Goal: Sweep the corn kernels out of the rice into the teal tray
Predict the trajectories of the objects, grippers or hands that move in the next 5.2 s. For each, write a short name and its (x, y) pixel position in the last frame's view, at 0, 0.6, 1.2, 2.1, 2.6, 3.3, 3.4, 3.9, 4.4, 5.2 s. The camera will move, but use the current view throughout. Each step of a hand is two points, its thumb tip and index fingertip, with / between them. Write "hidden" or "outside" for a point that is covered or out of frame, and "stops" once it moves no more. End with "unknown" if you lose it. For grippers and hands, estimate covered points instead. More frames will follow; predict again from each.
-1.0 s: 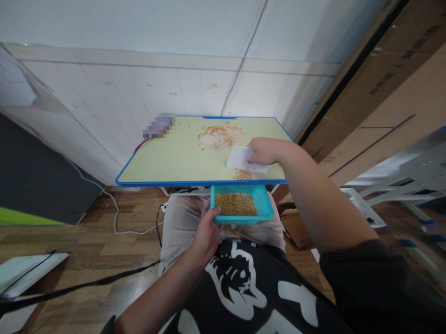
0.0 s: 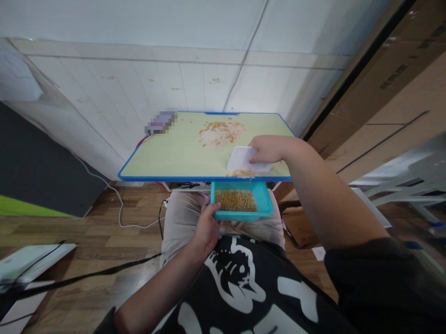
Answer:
white card: (245, 160) (246, 162) (247, 165) (247, 164) (261, 148) (257, 157) (256, 158) (251, 159) (249, 160) (245, 163)
right hand: (252, 161)/(250, 162) (253, 164)/(252, 165) (254, 166)/(253, 167) (251, 169)/(253, 169) (257, 152)/(253, 148) (250, 162)/(245, 159) (248, 163)/(243, 160) (246, 165)/(239, 162) (243, 165)/(237, 162) (240, 168)/(233, 164)

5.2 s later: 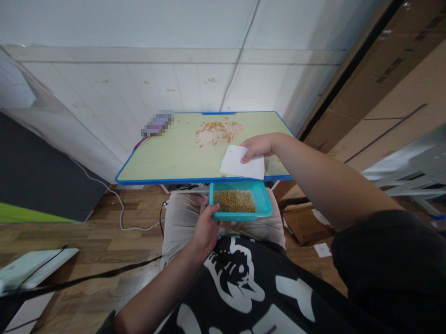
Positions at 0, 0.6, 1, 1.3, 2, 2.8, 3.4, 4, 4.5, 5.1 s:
white card: (242, 163) (252, 153) (240, 159) (238, 163) (238, 163) (240, 163) (246, 143) (261, 130) (246, 140) (245, 138)
right hand: (238, 169)/(231, 165) (249, 159)/(244, 154) (238, 166)/(233, 160) (236, 169)/(231, 164) (237, 168)/(232, 164) (239, 168)/(233, 163) (244, 140)/(243, 137) (261, 138)/(257, 131) (256, 143)/(248, 140) (253, 142)/(247, 140)

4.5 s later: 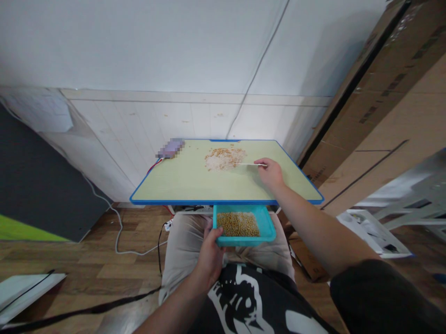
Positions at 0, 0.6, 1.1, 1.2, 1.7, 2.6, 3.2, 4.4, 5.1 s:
white card: (251, 165) (249, 163) (240, 164) (239, 164) (238, 161) (241, 166) (244, 165) (240, 167) (217, 166)
right hand: (260, 168)/(252, 164) (257, 167)/(251, 165) (252, 168)/(243, 164) (251, 168)/(242, 163) (249, 161)/(241, 161) (252, 166)/(243, 166) (256, 165)/(247, 166) (250, 165)/(244, 166) (232, 160)/(222, 161)

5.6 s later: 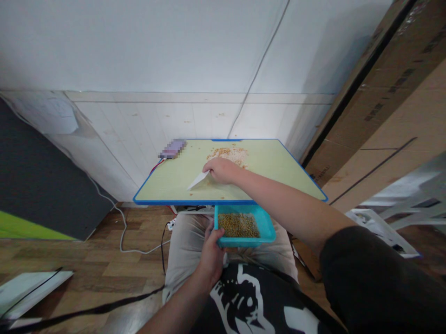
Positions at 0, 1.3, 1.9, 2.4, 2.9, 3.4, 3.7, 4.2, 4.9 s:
white card: (199, 179) (229, 183) (238, 184) (235, 177) (239, 157) (240, 161) (240, 161) (240, 164) (241, 166)
right hand: (212, 171)/(202, 173) (241, 178)/(230, 180) (252, 179)/(237, 181) (248, 172)/(235, 174) (254, 153)/(246, 156) (253, 157)/(245, 158) (252, 158)/(245, 159) (253, 161)/(245, 161) (255, 163)/(246, 163)

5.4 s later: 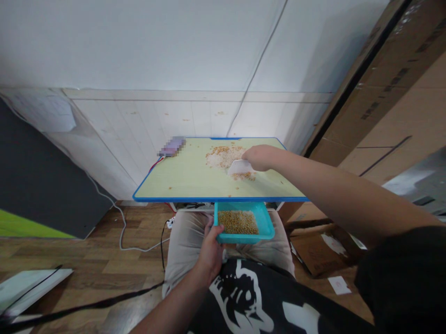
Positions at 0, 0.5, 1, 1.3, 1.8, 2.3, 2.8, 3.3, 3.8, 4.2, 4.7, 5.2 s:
white card: (241, 167) (242, 169) (241, 169) (243, 169) (231, 165) (230, 169) (237, 171) (225, 169) (211, 184) (224, 184) (237, 183) (238, 177)
small cluster of corn kernels: (242, 176) (244, 178) (244, 179) (245, 180) stops
right hand: (256, 164)/(246, 165) (257, 167)/(248, 168) (257, 168)/(249, 169) (258, 165)/(249, 166) (245, 160)/(238, 161) (247, 166)/(238, 167) (253, 166)/(243, 169) (236, 161)/(231, 166) (224, 172)/(214, 176) (238, 173)/(227, 178) (249, 172)/(238, 176) (248, 167)/(237, 172)

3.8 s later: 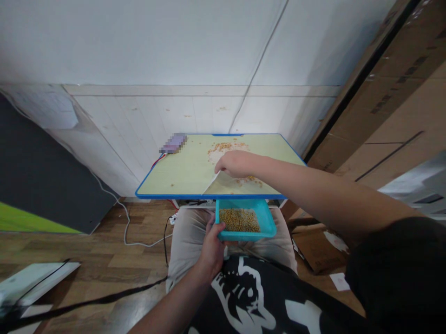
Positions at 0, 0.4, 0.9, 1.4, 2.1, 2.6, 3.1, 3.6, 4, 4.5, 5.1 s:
white card: (213, 181) (226, 181) (239, 180) (240, 175) (192, 175) (176, 183) (208, 179) (227, 179) (234, 178) (249, 148) (259, 159)
right hand: (226, 169)/(216, 174) (241, 170)/(230, 175) (251, 169)/(240, 174) (251, 164)/(239, 169) (200, 161)/(189, 166) (192, 171)/(181, 177) (225, 166)/(210, 172) (243, 168)/(228, 174) (247, 168)/(234, 174) (259, 146)/(255, 147) (262, 162)/(257, 158)

